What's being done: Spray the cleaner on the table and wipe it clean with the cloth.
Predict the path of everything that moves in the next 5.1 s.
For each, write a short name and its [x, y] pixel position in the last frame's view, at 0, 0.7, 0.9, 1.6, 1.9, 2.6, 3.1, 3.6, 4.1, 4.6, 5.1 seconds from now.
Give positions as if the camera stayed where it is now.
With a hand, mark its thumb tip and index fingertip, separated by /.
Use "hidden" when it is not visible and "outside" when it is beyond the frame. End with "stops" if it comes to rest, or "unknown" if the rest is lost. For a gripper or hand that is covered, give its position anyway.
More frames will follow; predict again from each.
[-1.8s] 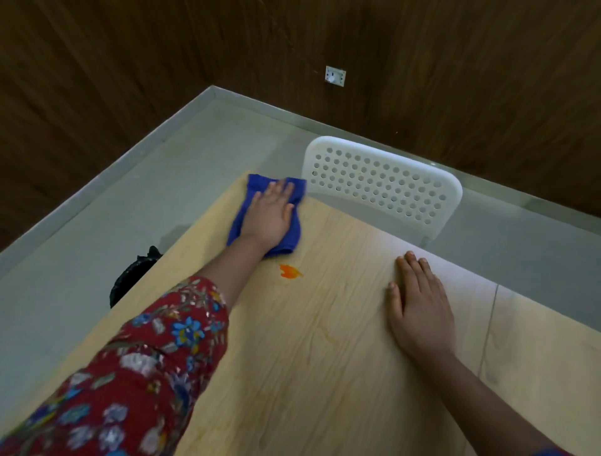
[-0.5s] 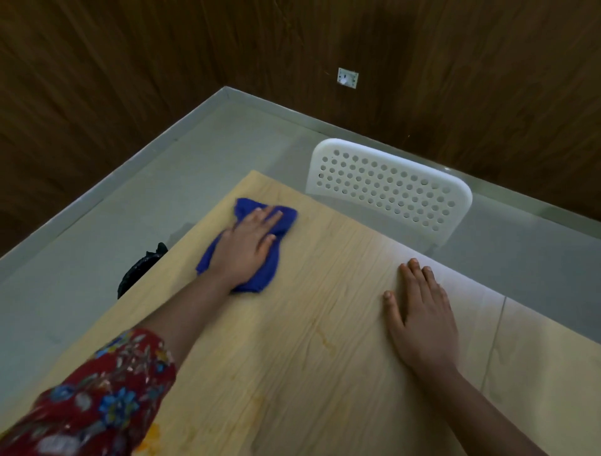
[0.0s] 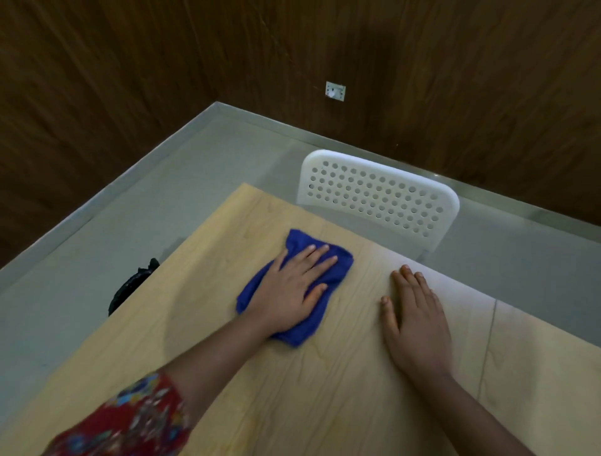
blue cloth: [297, 287] [284, 280] [369, 305] [411, 450] [389, 381] [291, 398] [220, 362] [59, 418] [71, 429] [112, 396] [177, 429]
left hand: [322, 282]/[332, 255] [312, 269]/[308, 241] [399, 302]/[398, 269] outside/[466, 416] [425, 380]/[416, 334] [327, 401]/[338, 358] [247, 358]/[262, 324] [97, 390]/[104, 348] [109, 409]/[125, 363] [140, 368]/[134, 332] [209, 412]/[210, 366]
right hand: [386, 299]/[395, 271] [497, 402]/[490, 366] [518, 404]/[517, 363] [568, 423]/[577, 378] [539, 415]/[537, 367] [373, 389]/[385, 350] [355, 402]/[360, 357] [356, 403]/[364, 356] [355, 402]/[364, 356] [355, 402]/[361, 356] outside

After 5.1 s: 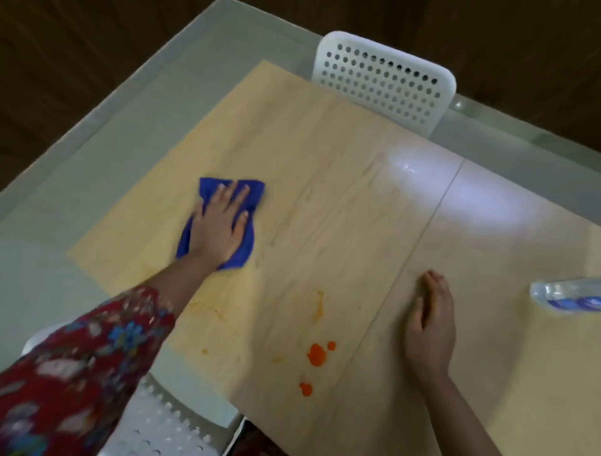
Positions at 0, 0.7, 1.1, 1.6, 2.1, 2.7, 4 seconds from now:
blue cloth: [222, 223] [343, 291] [287, 307] [257, 294] [183, 274] [100, 267] [136, 263]
left hand: [244, 213]/[242, 189] [371, 296]/[376, 265] [315, 297]/[306, 263] [284, 286]/[276, 255] [207, 271]/[215, 243] [118, 256]/[124, 230] [160, 250]/[150, 223]
right hand: [420, 302]/[423, 274] [452, 305]/[463, 279] [436, 306]/[442, 276] [369, 315]/[369, 285] [275, 287]/[290, 259] [273, 291]/[285, 265] [290, 291]/[298, 269]

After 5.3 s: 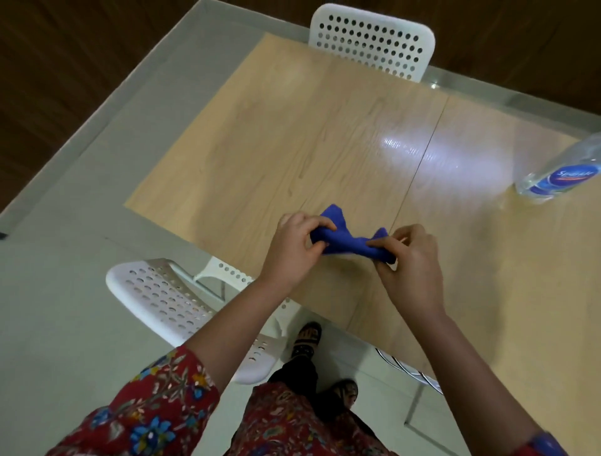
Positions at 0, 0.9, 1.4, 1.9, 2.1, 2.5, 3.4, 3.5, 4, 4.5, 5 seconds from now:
blue cloth: [351, 240] [342, 270] [247, 245] [161, 198] [192, 165] [351, 86] [389, 183] [459, 176] [505, 287] [483, 304] [460, 341]
left hand: [321, 243]/[333, 228] [230, 264]/[199, 246] [180, 245]/[179, 237] [147, 234]/[151, 222] [170, 201]/[151, 190] [271, 160]/[269, 143] [297, 177]/[303, 163] [306, 188]/[314, 172] [384, 246]/[391, 221] [391, 261]/[394, 237] [391, 307]/[395, 291]
right hand: [377, 262]/[372, 245] [342, 280]/[326, 259] [249, 253]/[236, 236] [159, 206]/[145, 194] [186, 168]/[176, 155] [340, 82]/[347, 69] [386, 185]/[386, 169] [453, 167]/[461, 157] [499, 283]/[508, 263] [475, 307]/[480, 282] [441, 344]/[446, 324]

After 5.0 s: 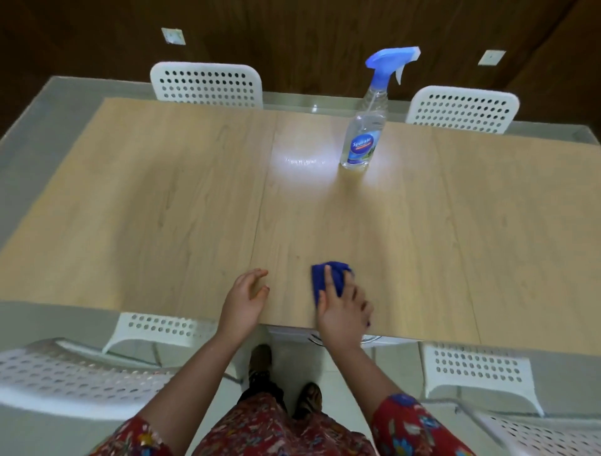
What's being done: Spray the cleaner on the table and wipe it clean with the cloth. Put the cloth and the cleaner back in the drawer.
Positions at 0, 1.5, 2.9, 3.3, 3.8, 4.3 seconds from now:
blue cloth: [334, 291] [299, 275] [231, 350] [242, 384] [332, 373] [312, 375]
white drawer with metal handle: [340, 337] [340, 337] [357, 383] [359, 448] outside outside
left hand: [266, 285]/[268, 271] [264, 244]/[286, 250] [208, 346]/[210, 333] [222, 380]/[227, 364] [260, 366]/[258, 352] [250, 321]/[246, 300]
right hand: [319, 299]/[324, 283] [363, 258]/[326, 274] [342, 402]/[338, 393] outside [330, 378]/[337, 371] [325, 382]/[333, 377]

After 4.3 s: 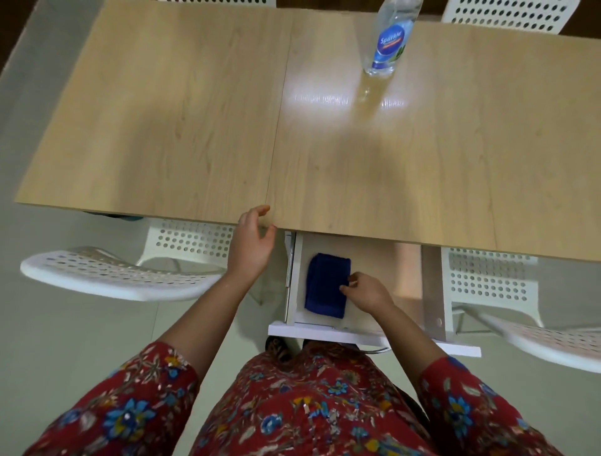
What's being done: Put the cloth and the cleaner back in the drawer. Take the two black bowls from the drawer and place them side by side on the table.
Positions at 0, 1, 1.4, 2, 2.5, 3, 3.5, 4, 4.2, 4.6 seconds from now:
clear spray bottle with blue nozzle: [393, 32] [399, 10] [392, 68] [355, 279] [390, 276] [391, 276] [392, 284] [392, 284] hidden hidden
white drawer with metal handle: [374, 340] [374, 340] [374, 340] [374, 340] [374, 340] [374, 340] [370, 341] [372, 279] [372, 250] [368, 247]
left hand: [272, 222]/[268, 204] [321, 144]/[305, 116] [299, 141]/[284, 121] [249, 217]/[254, 201] [285, 235]/[284, 208] [282, 246]/[285, 214] [289, 241]/[285, 214] [286, 236]/[284, 217] [282, 235]/[283, 219] [279, 249]/[283, 219]
right hand: [341, 283]/[348, 282] [364, 40]/[408, 30] [363, 106]/[394, 82] [376, 317]/[373, 260] [372, 288]/[409, 268] [371, 284]/[413, 271] [366, 357]/[354, 343] [373, 301]/[359, 284] [375, 270]/[361, 249] [359, 290]/[349, 266]

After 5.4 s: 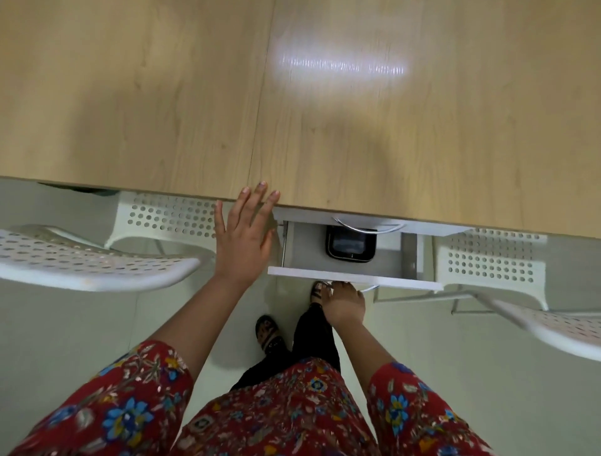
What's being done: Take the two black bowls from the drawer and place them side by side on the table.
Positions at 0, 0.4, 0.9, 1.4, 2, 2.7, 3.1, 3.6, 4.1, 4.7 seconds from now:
white drawer with metal handle: [355, 279] [354, 311] [351, 312] [351, 312] [351, 312] [352, 310] [354, 283] [351, 235] stops
stack of black square bowls: [351, 243] [351, 243] [347, 261] [337, 242] [364, 153] [362, 150] [362, 150] [362, 150] [362, 150] [358, 154]
left hand: [267, 228]/[271, 190] [262, 231]/[270, 189] [267, 228]/[269, 189] [258, 223]/[270, 188] [271, 221]/[271, 189] [271, 221]/[272, 191] [272, 218]/[271, 191] [272, 219]/[272, 191] [278, 212]/[274, 183] [308, 152]/[315, 152]
right hand: [327, 288]/[333, 283] [324, 307]/[329, 324] [364, 279]/[363, 275] [371, 247]/[358, 232] [394, 169]/[389, 171] [347, 327]/[341, 317] [347, 294]/[347, 298] [342, 243]/[350, 229] [396, 214]/[388, 214] [393, 175]/[402, 128]

